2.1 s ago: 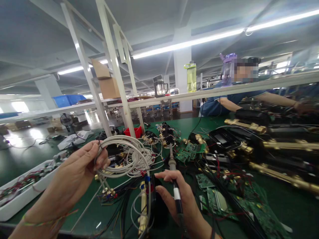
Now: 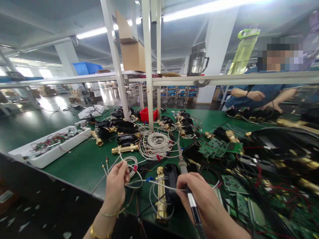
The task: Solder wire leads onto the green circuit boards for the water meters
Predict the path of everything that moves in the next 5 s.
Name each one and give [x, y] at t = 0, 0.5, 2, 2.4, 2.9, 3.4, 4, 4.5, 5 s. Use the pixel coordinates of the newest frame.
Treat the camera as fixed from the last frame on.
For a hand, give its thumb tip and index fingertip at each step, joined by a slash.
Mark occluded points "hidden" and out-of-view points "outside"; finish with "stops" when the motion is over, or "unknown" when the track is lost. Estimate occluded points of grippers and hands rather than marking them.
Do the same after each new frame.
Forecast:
soldering iron: [187, 187] [184, 189] [185, 187] [190, 188] [194, 187] [194, 189] [190, 188] [204, 191] [229, 208]
coiled grey sensor cable: [128, 170] [128, 171] hidden [124, 169] [125, 169] [123, 168] [119, 168] [120, 169] [129, 169]
brass water meter with black housing: [166, 191] [166, 191] [177, 193] [177, 193] [175, 195] [173, 195] [172, 193] [173, 194] [173, 196]
green circuit board with LCD: [216, 196] [216, 196] [216, 196] [216, 196] [216, 196] [216, 196] [216, 196] [214, 200] [211, 205]
left hand: [129, 161]/[126, 165] [168, 189]/[174, 180] unknown
right hand: [182, 189]/[179, 193] [183, 192]/[177, 195] [183, 203]/[180, 193] [190, 199]/[183, 190] [192, 198]/[187, 191] [191, 196]/[185, 191] [190, 191]/[181, 188] [199, 193]/[194, 187] [219, 206]/[215, 207]

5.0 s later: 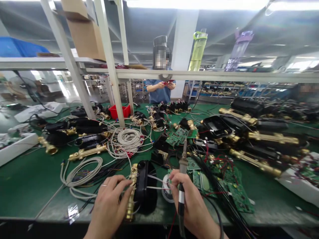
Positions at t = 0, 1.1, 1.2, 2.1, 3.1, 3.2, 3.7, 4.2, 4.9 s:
soldering iron: [182, 185] [187, 185] [187, 183] [238, 205] [216, 210] [216, 209] [214, 208] [214, 208] [219, 213]
coiled grey sensor cable: [84, 174] [83, 175] [85, 173] [103, 167] [107, 165] stops
brass water meter with black housing: [140, 188] [142, 173] stops
green circuit board with LCD: [175, 185] [179, 179] stops
left hand: [132, 186]/[134, 185] [165, 185]/[167, 189] [166, 185]/[168, 188] [164, 186]/[167, 190] stops
right hand: [175, 185]/[172, 187] [177, 187]/[177, 186] [177, 185]/[178, 186] [251, 197]/[230, 197] [210, 193]/[218, 213] [210, 193]/[218, 212] [209, 192]/[216, 211] [209, 192]/[216, 211] [213, 196]/[222, 217]

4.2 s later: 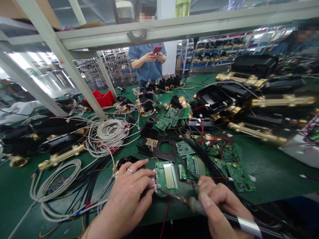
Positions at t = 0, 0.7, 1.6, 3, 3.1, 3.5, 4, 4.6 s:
soldering iron: [212, 212] [218, 218] [223, 226] [212, 215] [212, 214] [212, 214] [213, 216] [218, 219]
coiled grey sensor cable: [58, 183] [57, 183] [51, 188] stops
left hand: [149, 185]/[154, 190] [149, 185]/[154, 191] [148, 186]/[156, 182] [152, 187]/[156, 192] stops
right hand: [205, 192]/[214, 214] [210, 195]/[222, 221] [215, 200]/[228, 229] [202, 191]/[215, 219] [202, 192]/[215, 218] [201, 190]/[213, 215] [205, 192]/[217, 219] [210, 192]/[224, 222]

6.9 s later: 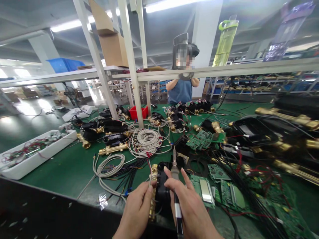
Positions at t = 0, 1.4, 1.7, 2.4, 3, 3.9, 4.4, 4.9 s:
soldering iron: [176, 194] [176, 192] [176, 192] [176, 189] [173, 193] [213, 210] [230, 210] [230, 217]
coiled grey sensor cable: [110, 168] [111, 168] [111, 168] [112, 167] [111, 168] [118, 169] [123, 168] [125, 169]
brass water meter with black housing: [160, 189] [158, 189] [159, 189] [159, 190] [159, 190] [159, 180] stops
left hand: [153, 186]/[159, 184] [142, 199]/[156, 194] [145, 196]/[158, 191] [156, 190]/[157, 192] [158, 189]/[157, 191] [186, 199]/[191, 202] [190, 198]/[194, 205] [195, 208]/[201, 206]
right hand: [175, 201]/[163, 190] [174, 199]/[164, 189] [176, 201]/[164, 188] [178, 194]/[166, 186] [175, 197]/[165, 190] [202, 202]/[200, 207] [213, 204]/[212, 204] [211, 209]/[214, 211]

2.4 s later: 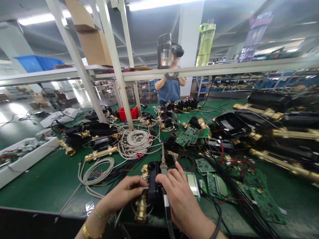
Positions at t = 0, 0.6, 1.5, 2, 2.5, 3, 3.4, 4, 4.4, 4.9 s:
soldering iron: [165, 187] [163, 191] [198, 202] [212, 199] [213, 206] [247, 211] [222, 203] [201, 187] [201, 186] [209, 188]
coiled grey sensor cable: [98, 173] [98, 174] [103, 174] [108, 172] [110, 174] [112, 173] [116, 171] [122, 167] [122, 165] [122, 164]
brass water meter with black housing: [150, 189] [150, 189] [148, 180] stops
left hand: [146, 190]/[147, 192] [148, 189]/[147, 191] [174, 195]/[179, 197] [178, 193]/[182, 200] [182, 203]/[188, 199] [177, 188]/[184, 192] [178, 188]/[186, 195] [179, 187]/[184, 193] [176, 188]/[183, 193] [173, 187]/[180, 191]
right hand: [167, 192]/[155, 185] [165, 195]/[154, 189] [189, 196]/[187, 201] [198, 196]/[197, 197] [197, 201]/[199, 203] [249, 207]/[224, 200] [202, 198]/[207, 191] [187, 198]/[191, 182] [188, 198]/[191, 184] [195, 195]/[199, 188]

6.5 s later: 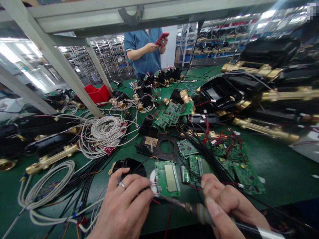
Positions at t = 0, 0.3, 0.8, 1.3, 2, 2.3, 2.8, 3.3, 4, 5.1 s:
soldering iron: [219, 220] [218, 220] [216, 218] [216, 219] [223, 222] [225, 224] [229, 231] [228, 231] [222, 224] [218, 225]
coiled grey sensor cable: [49, 186] [49, 187] [48, 186] [47, 186] [47, 187] [46, 187] [40, 192] [35, 196] [37, 194] [39, 193]
right hand: [210, 194]/[227, 222] [208, 194]/[225, 221] [206, 193]/[225, 221] [206, 193]/[223, 221] [213, 194]/[232, 225] [212, 193]/[230, 225] [220, 203]/[237, 238] [215, 200]/[233, 233] [208, 197]/[226, 227] [206, 194]/[223, 225]

